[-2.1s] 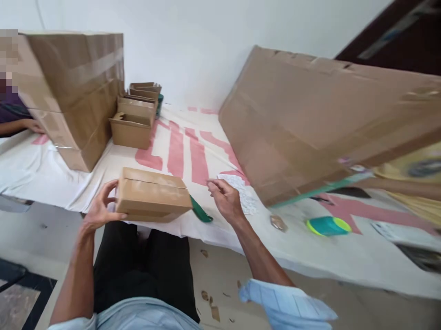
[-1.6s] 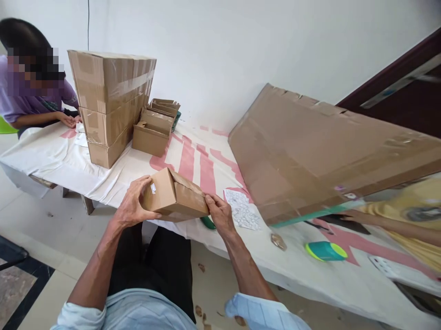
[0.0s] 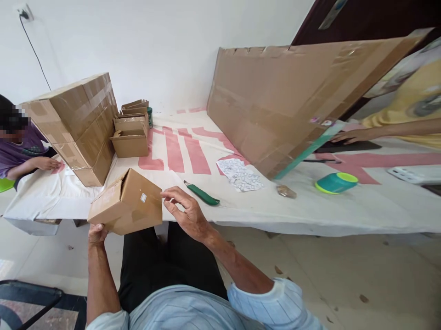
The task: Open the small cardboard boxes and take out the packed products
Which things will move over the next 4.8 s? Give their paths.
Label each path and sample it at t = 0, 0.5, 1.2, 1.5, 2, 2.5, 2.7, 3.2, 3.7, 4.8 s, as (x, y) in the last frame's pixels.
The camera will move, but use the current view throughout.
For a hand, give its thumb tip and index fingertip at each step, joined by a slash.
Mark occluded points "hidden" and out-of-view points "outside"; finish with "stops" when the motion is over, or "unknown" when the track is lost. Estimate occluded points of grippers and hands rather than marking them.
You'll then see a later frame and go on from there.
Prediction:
small brown cardboard box: (127, 204) (128, 204) (130, 205) (131, 206) (131, 206) (131, 207) (131, 207) (131, 207) (130, 207) (141, 201)
small white sticker: (143, 197) (149, 201) (152, 203) (152, 204) (153, 206) (153, 208) (153, 208) (154, 208) (152, 208) hidden
left hand: (102, 221)/(103, 204) (105, 224)/(101, 206) (106, 224)/(101, 205) (106, 224)/(102, 205) (105, 224)/(101, 206) (106, 225)/(102, 207) (107, 225)/(102, 207) (107, 224)/(102, 205) (106, 225)/(101, 209) (125, 218)/(111, 193)
right hand: (165, 202)/(158, 198) (154, 203)/(146, 198) (156, 202)/(150, 202) (156, 202)/(152, 203) (156, 201)/(153, 205) (157, 202)/(154, 207) (157, 202)/(155, 208) (158, 202)/(154, 207) (158, 203)/(153, 207) (174, 201)/(166, 193)

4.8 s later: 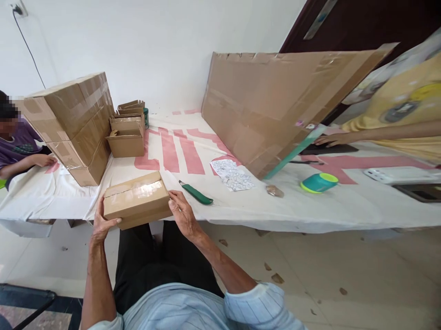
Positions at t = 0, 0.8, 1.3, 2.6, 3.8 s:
small brown cardboard box: (137, 201) (150, 201) (148, 206) (152, 209) (154, 208)
green utility knife: (196, 193) (196, 193) (196, 198) (154, 192) (173, 183)
left hand: (121, 218)/(107, 193) (135, 224)/(117, 196) (134, 228)/(123, 202) (134, 221)/(129, 202) (136, 217)/(131, 199)
right hand: (169, 200)/(161, 193) (177, 208)/(170, 203) (198, 203)/(198, 200) (152, 192)/(159, 195) (173, 182)/(179, 183)

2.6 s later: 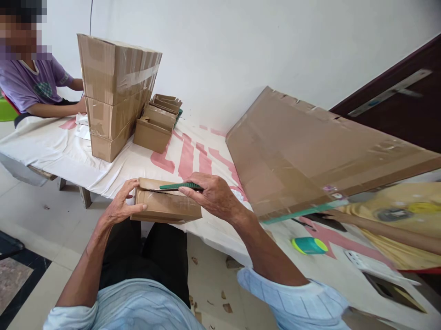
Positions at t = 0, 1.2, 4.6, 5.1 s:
small brown cardboard box: (167, 202) (169, 201) (165, 186) (166, 185)
green utility knife: (183, 187) (202, 187) (217, 203) (217, 203)
right hand: (180, 186)/(182, 192) (202, 186)/(204, 189) (191, 191)/(195, 183) (191, 189)/(195, 181)

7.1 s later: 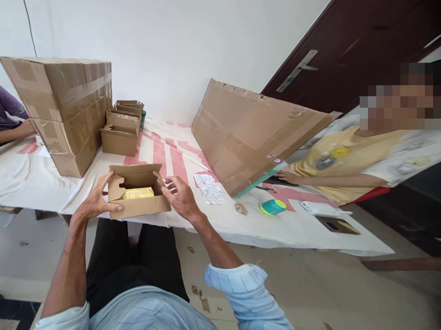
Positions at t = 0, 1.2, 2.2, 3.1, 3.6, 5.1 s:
small brown cardboard box: (138, 192) (135, 193) (138, 194) (137, 189) (138, 183) (152, 160)
yellow snack box: (138, 193) (138, 193) (133, 191) (139, 178) (149, 155) (141, 170)
left hand: (123, 206)/(115, 171) (124, 207)/(113, 170) (124, 206)/(111, 170) (124, 198)/(116, 170) (124, 190)/(119, 170) (123, 184)/(126, 181)
right hand: (164, 188)/(162, 182) (122, 189)/(105, 189) (142, 193)/(137, 187) (151, 175)/(145, 169) (168, 154)/(163, 146) (152, 181)/(150, 168)

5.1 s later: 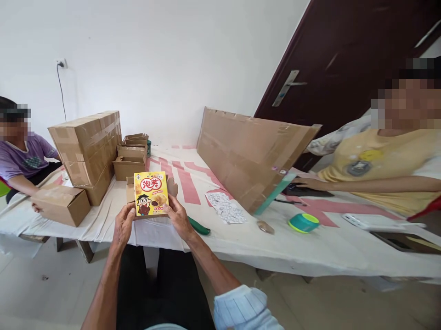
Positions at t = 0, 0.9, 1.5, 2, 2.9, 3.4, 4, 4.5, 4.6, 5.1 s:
small brown cardboard box: (150, 186) (150, 186) (150, 186) (150, 186) (150, 186) (150, 186) (155, 188) (161, 196) (163, 197) (167, 200)
yellow snack box: (151, 194) (144, 205) (146, 189) (151, 188) (157, 208) (152, 220) (136, 216) (110, 192) (115, 188) (135, 176)
left hand: (136, 207)/(139, 204) (137, 214)/(133, 206) (136, 202)/(132, 188) (140, 203)/(135, 185) (148, 222)/(146, 207) (149, 234)/(146, 225) (135, 233)/(131, 224) (114, 205)/(107, 201) (118, 201)/(111, 196) (135, 185)/(130, 181)
right hand: (162, 203)/(160, 191) (156, 216)/(155, 204) (161, 203)/(161, 187) (164, 203)/(165, 186) (166, 221)/(163, 212) (169, 221)/(165, 216) (169, 184)/(172, 187) unknown

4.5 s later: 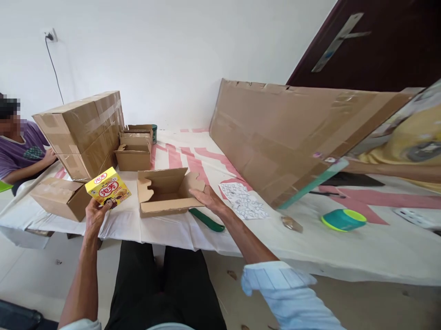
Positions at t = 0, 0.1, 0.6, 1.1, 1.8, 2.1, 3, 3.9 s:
small brown cardboard box: (167, 194) (169, 196) (175, 194) (180, 194) (180, 201) (177, 203) hidden (138, 150)
yellow snack box: (108, 189) (115, 182) (140, 164) (142, 158) (144, 150) (145, 148) (154, 142) (154, 142)
left hand: (115, 202)/(107, 196) (119, 196)/(112, 190) (138, 176)/(133, 172) (139, 174)/(136, 177) unknown

